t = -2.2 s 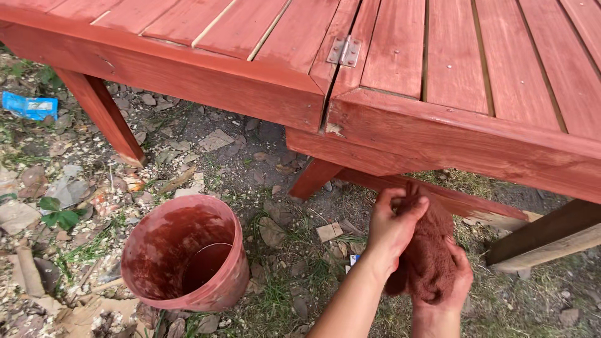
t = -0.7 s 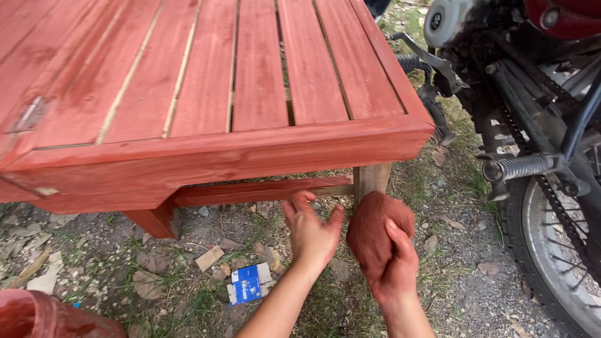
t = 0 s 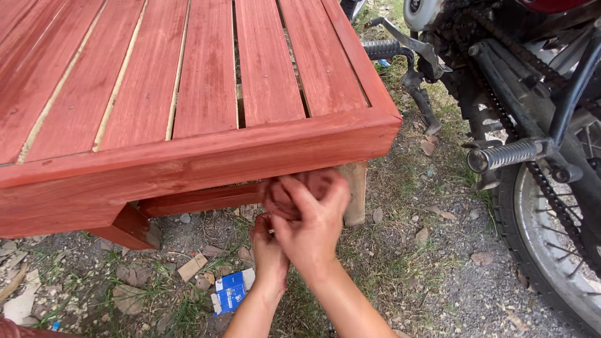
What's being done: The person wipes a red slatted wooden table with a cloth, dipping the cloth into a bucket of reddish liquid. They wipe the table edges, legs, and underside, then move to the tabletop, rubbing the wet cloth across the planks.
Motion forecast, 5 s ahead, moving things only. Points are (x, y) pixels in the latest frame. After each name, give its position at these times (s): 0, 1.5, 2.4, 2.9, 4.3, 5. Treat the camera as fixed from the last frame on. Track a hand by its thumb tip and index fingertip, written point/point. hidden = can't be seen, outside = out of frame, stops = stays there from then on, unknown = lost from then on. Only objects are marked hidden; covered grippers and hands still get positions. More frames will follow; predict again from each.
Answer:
red-stained cloth: (299, 192) (360, 191) (381, 240) (362, 232) (362, 167) (363, 205)
left hand: (284, 220)/(282, 217) (289, 231)/(284, 223) (316, 228)/(311, 220) (302, 234)/(296, 227) (320, 192)/(296, 162) (306, 214)/(296, 196)
right hand: (283, 211)/(293, 180) (332, 198)/(358, 184) (382, 224)/(393, 219) (369, 227)/(362, 217) (368, 150)/(361, 127) (366, 204)/(364, 187)

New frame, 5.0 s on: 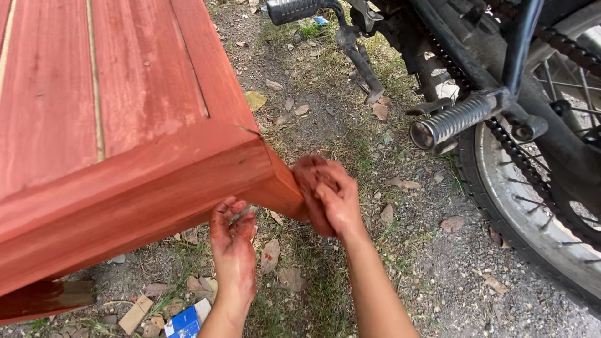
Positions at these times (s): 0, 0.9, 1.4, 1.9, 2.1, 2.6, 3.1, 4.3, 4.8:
red-stained cloth: (314, 191) (310, 177) (316, 148) (315, 190) (317, 189) (268, 242) (253, 219) (226, 205) (266, 206)
left hand: (249, 217)/(234, 199) (257, 242)/(251, 224) (226, 245)/(219, 228) (256, 253)/(251, 237) (258, 259)/(252, 244) (232, 261)/(234, 252) (204, 276)/(202, 259) (194, 275)/(190, 259) (163, 290)/(158, 273)
right hand: (316, 189)/(311, 170) (314, 172)/(308, 158) (311, 169)/(306, 157) (306, 165)/(299, 160) (309, 170)/(303, 166) (283, 228)/(280, 217) (254, 220)/(270, 202) (228, 203)/(249, 187) (272, 197)/(283, 187)

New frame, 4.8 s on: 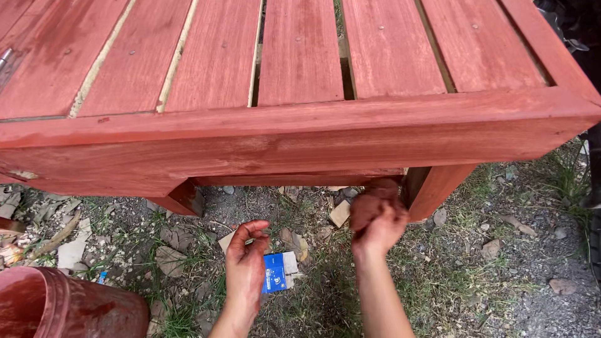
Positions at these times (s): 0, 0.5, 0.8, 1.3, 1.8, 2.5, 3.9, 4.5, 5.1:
red-stained cloth: (374, 205) (375, 208) (362, 213) (364, 195) (339, 200) (363, 208) (368, 200) (222, 190) hidden
left hand: (267, 243)/(267, 226) (280, 238)/(280, 225) (296, 233)/(299, 219) (310, 226)/(309, 214) (285, 228)/(281, 216) (292, 229)/(289, 217) (254, 227)/(253, 218) (160, 266)/(156, 257) (182, 266)/(173, 257)
right hand: (386, 199)/(395, 193) (381, 204)/(386, 198) (371, 207)/(379, 199) (370, 197)/(388, 190) (344, 198)/(359, 186) (370, 205)/(374, 199) (382, 196)/(398, 195) (211, 192)/(228, 172) (239, 146)/(244, 128)

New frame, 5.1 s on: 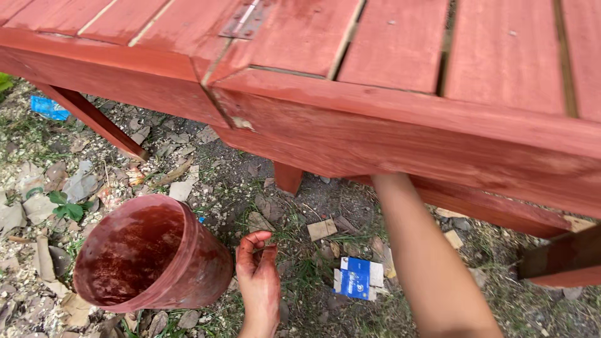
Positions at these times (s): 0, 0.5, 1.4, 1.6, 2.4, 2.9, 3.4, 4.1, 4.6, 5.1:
red-stained cloth: hidden hidden (399, 211) (337, 204) (276, 137) (282, 148) (282, 139) (283, 140) (279, 144) (278, 153)
left hand: (272, 247)/(268, 236) (272, 207)/(267, 195) (331, 204)/(345, 210) (331, 201)/(344, 189) (252, 76)/(257, 61) (282, 80)/(295, 69) (288, 116)/(280, 111) (284, 132)/(282, 118) (277, 137)/(273, 109) (279, 153)/(275, 133)
right hand: (354, 146)/(363, 128) (363, 123)/(366, 101) (396, 221)/(396, 185) (350, 227)/(360, 187) (343, 221)/(325, 201) (355, 216)/(336, 209) (343, 219)/(326, 215) (345, 218)/(323, 216) (340, 192)/(325, 180) (354, 196)/(346, 184)

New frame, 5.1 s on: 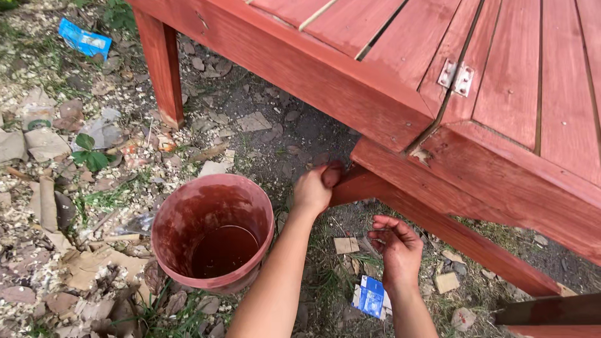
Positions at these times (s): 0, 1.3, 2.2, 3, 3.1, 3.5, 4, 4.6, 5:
red-stained cloth: (332, 176) (329, 180) (357, 168) (355, 217) (355, 221) (331, 173) (370, 187) (397, 203) (343, 179)
left hand: (334, 176)/(333, 157) (325, 190)/(329, 169) (350, 175)/(356, 160) (349, 211)/(340, 187) (339, 208)/(336, 186) (312, 152)/(302, 151) (373, 171)/(355, 156) (387, 175)/(368, 166) (333, 166)/(320, 156)
right hand: (382, 231)/(378, 219) (367, 221)/(364, 213) (370, 225)/(367, 216) (379, 247)/(357, 223) (361, 249)/(359, 224) (367, 195)/(360, 191) (379, 239)/(367, 233) (358, 243)/(355, 229) (390, 258)/(376, 250)

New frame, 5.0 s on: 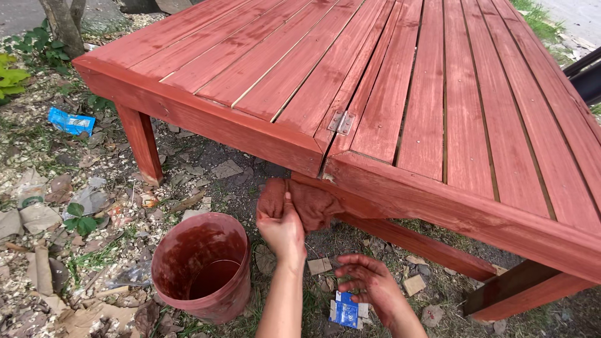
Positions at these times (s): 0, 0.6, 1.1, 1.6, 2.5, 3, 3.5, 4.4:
red-stained cloth: (299, 204) (376, 237) (304, 198) (311, 204) (304, 198) (423, 248) (396, 270) (351, 191)
left hand: (288, 195)/(277, 188) (366, 221)/(358, 223) (288, 185)/(278, 177) (296, 188)/(285, 184) (290, 186)/(284, 180) (421, 238)/(413, 228) (395, 251)/(377, 239) (302, 196)/(287, 189)
right hand: (351, 266)/(340, 261) (347, 251)/(336, 251) (333, 268)/(322, 262) (325, 256)/(317, 250) (320, 258)/(313, 253) (351, 265)/(336, 264) (483, 279)/(409, 247) (328, 202)/(350, 176)

